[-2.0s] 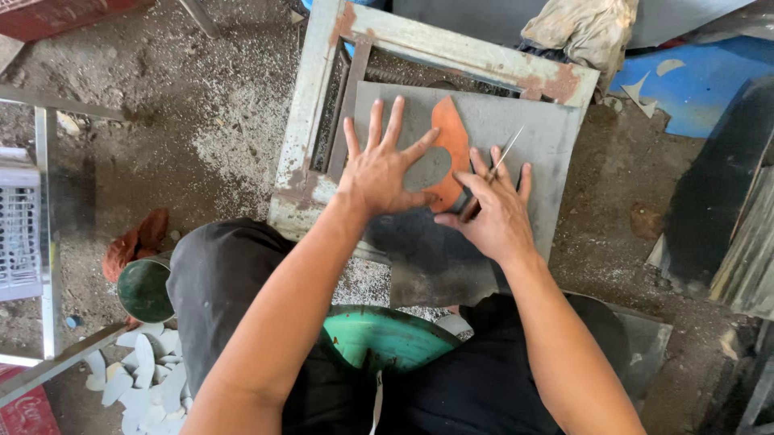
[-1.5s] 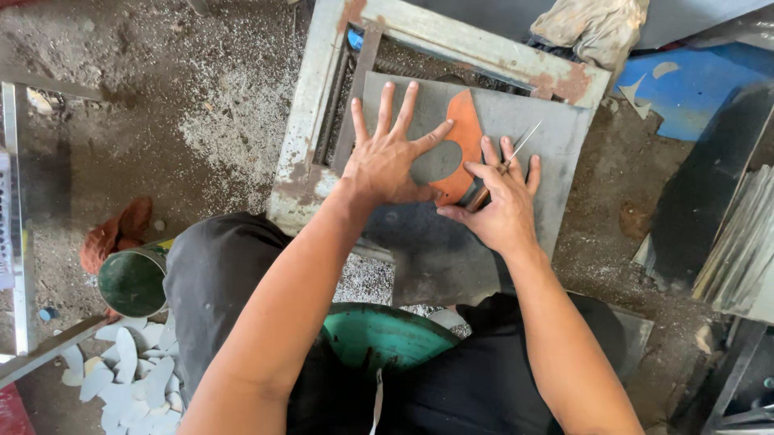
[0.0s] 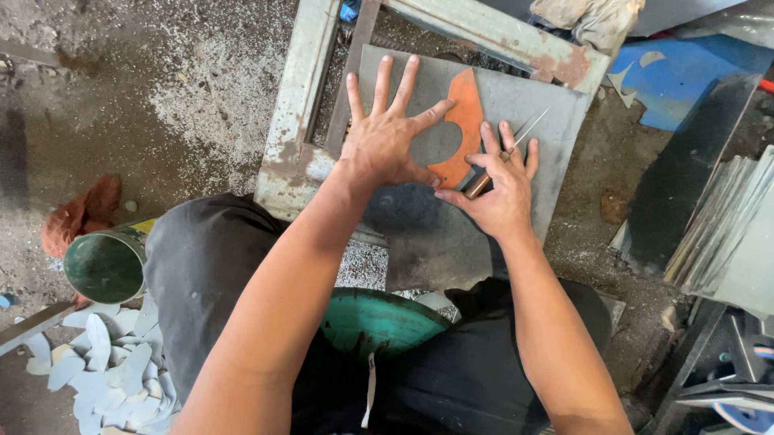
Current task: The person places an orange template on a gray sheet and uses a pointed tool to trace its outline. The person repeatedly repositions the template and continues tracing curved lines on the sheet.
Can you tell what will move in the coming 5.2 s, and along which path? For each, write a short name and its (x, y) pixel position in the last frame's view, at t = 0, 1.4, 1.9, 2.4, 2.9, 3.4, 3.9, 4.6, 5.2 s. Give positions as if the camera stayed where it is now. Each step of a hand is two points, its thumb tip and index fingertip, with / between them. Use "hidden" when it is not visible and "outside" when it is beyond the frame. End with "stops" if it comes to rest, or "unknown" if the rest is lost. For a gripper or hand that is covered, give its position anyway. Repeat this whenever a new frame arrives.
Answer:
orange curved template: (469, 128) (468, 117) (466, 109) (466, 105) (469, 106) (473, 99) (474, 101) (474, 127) (469, 91)
wooden-handled awl: (505, 155) (504, 149) (536, 91) (524, 85) (523, 61) (465, 221) (487, 226) (453, 231) (519, 242)
left hand: (433, 193)/(451, 101) (459, 146)/(463, 108) (466, 149)/(463, 120) (461, 147)/(462, 119) (467, 141)/(464, 131) (461, 142)/(465, 132) (465, 136)/(466, 133) (465, 123)/(462, 121) (467, 135)/(471, 122)
right hand: (439, 196)/(470, 163) (451, 195)/(470, 158) (531, 70)/(512, 79) (523, 75)/(496, 73) (511, 48)/(491, 64) (471, 200)/(463, 199) (480, 210)/(457, 202) (444, 222)/(452, 208) (496, 213)/(501, 213)

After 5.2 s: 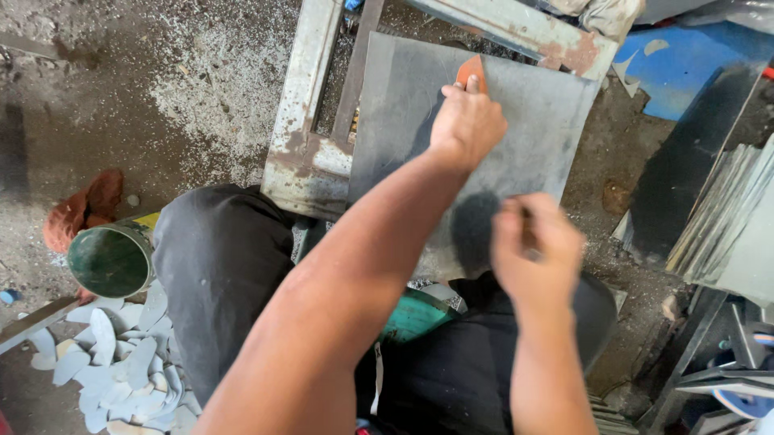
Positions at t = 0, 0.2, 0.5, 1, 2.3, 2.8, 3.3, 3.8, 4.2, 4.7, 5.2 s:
orange curved template: (473, 82) (470, 123) (473, 124) (470, 109) (476, 121) (473, 124) (474, 123) (453, 150) (461, 161) (473, 150) (532, 125)
wooden-handled awl: (527, 230) (608, 186) (498, 118) (466, 136) (472, 79) (470, 72) (535, 140) (586, 193) (591, 177) (572, 183) (558, 143)
left hand: (471, 127)/(474, 113) (443, 155)/(467, 103) (447, 158)/(470, 95) (458, 166)/(481, 99) (442, 152)/(473, 106) (439, 154)/(469, 105) (437, 159)/(467, 103) (463, 203)/(443, 153) (420, 179)/(420, 162) (473, 190)/(475, 122) (517, 161)/(520, 93)
right hand: (505, 202)/(509, 202) (609, 172)/(593, 156) (470, 119)/(488, 115) (451, 123)/(465, 116) (454, 74)/(475, 78) (453, 69)/(472, 74) outside (561, 175)/(588, 186) (533, 179)/(576, 189) (531, 183)/(554, 160) (493, 198)/(523, 156)

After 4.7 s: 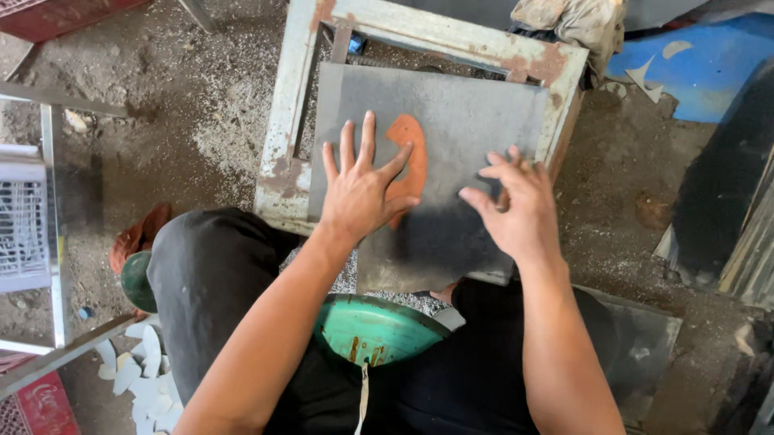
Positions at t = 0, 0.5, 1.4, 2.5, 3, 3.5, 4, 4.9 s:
orange curved template: (414, 167) (471, 139) (463, 133) (460, 133) (457, 132) (458, 133) (457, 132) (449, 102)
wooden-handled awl: (508, 187) (501, 152) (496, 148) (492, 146) (490, 147) (490, 148) (490, 147) (511, 47)
left hand: (420, 202)/(412, 142) (461, 173)/(453, 111) (455, 172)/(440, 106) (451, 184)/(435, 105) (443, 190)/(436, 103) (443, 189)/(438, 104) (443, 188)/(438, 104) (458, 149)/(457, 110)
right hand: (468, 191)/(488, 168) (447, 210)/(471, 168) (446, 203)/(463, 164) (443, 205)/(460, 166) (437, 206)/(456, 168) (436, 206)/(456, 168) (436, 206)/(455, 167) (500, 22)/(511, 44)

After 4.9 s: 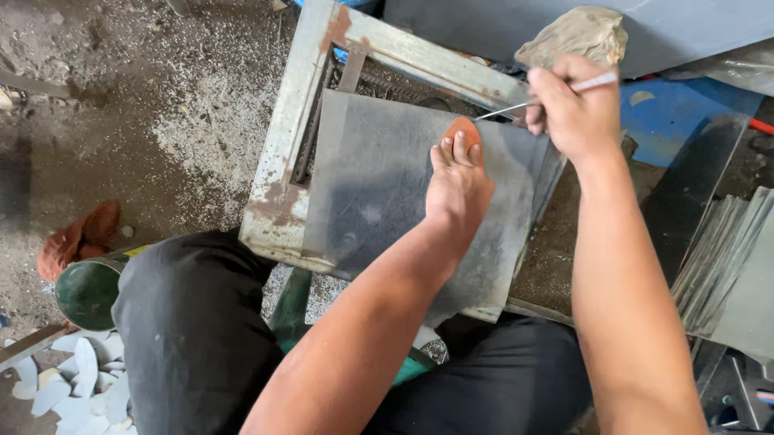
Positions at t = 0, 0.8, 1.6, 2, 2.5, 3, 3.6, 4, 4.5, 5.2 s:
orange curved template: (464, 137) (467, 140) (475, 135) (475, 133) (472, 176) (471, 147) (477, 171) stops
wooden-handled awl: (544, 99) (522, 115) (477, 287) (477, 299) (484, 196) (441, 188) (479, 167) (479, 169) (482, 164) (486, 153)
left hand: (469, 186)/(471, 145) (471, 180)/(472, 143) (478, 175)/(478, 166) (480, 172)/(480, 145) (456, 197)/(479, 149) (468, 202)/(496, 156) (455, 205)/(497, 154) (453, 209)/(495, 147) (456, 209)/(500, 161) (449, 209)/(482, 145)
right hand: (539, 72)/(545, 96) (509, 97)/(531, 125) (466, 268)/(470, 267) (473, 277)/(477, 275) (462, 195)/(480, 200) (427, 197)/(445, 194) (464, 170)/(480, 154) (463, 169)/(478, 157) (466, 161)/(487, 156) (474, 149)/(492, 148)

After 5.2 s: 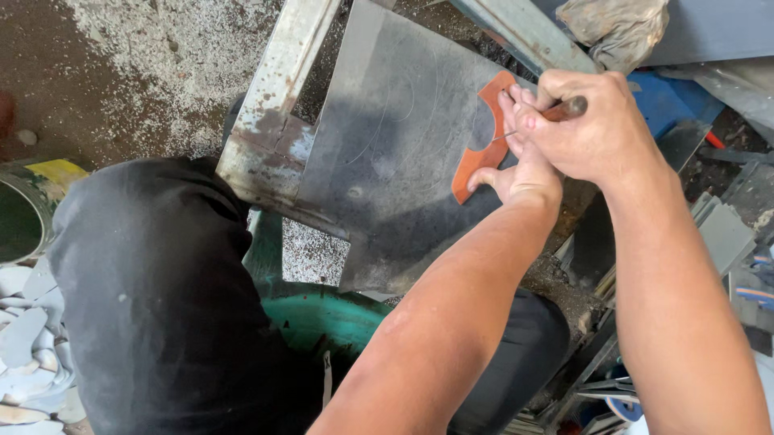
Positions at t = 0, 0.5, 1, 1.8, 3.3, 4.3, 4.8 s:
orange curved template: (498, 140) (500, 146) (499, 144) (500, 144) (505, 125) (509, 150) (535, 139)
wooden-handled awl: (538, 122) (532, 87) (552, 59) (552, 56) (633, 200) (640, 233) (563, 206)
left hand: (458, 177)/(505, 110) (461, 176)/(503, 123) (457, 181)/(497, 115) (456, 179)/(499, 115) (469, 207)/(476, 177) (452, 196)/(449, 148) (517, 171)/(512, 90)
right hand: (525, 115)/(546, 117) (511, 75)/(537, 94) (551, 40)/(566, 71) (550, 35)/(562, 61) (610, 172)/(611, 177) (621, 211)/(610, 224) (513, 221)/(538, 195)

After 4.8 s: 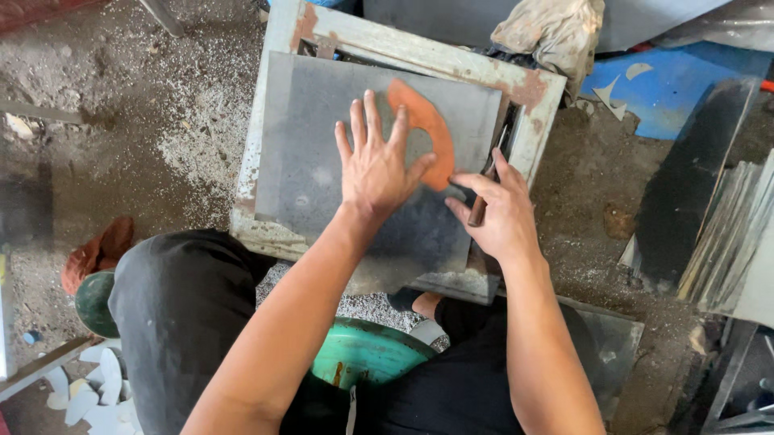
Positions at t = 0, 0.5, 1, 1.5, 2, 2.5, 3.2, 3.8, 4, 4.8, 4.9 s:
orange curved template: (437, 130) (453, 145) stops
wooden-handled awl: (490, 176) (489, 160) (485, 160) (484, 158) stops
left hand: (431, 159)/(401, 102) (451, 189)/(438, 119) (428, 192)/(427, 111) (416, 207)/(432, 117) (411, 209)/(432, 116) (411, 210)/(431, 116) (411, 209)/(431, 115) (410, 208)/(431, 117) (410, 208)/(431, 116) (411, 206)/(432, 110) (415, 203)/(431, 113)
right hand: (454, 202)/(462, 174) (433, 221)/(453, 157) (432, 214)/(451, 158) (424, 209)/(448, 162) stops

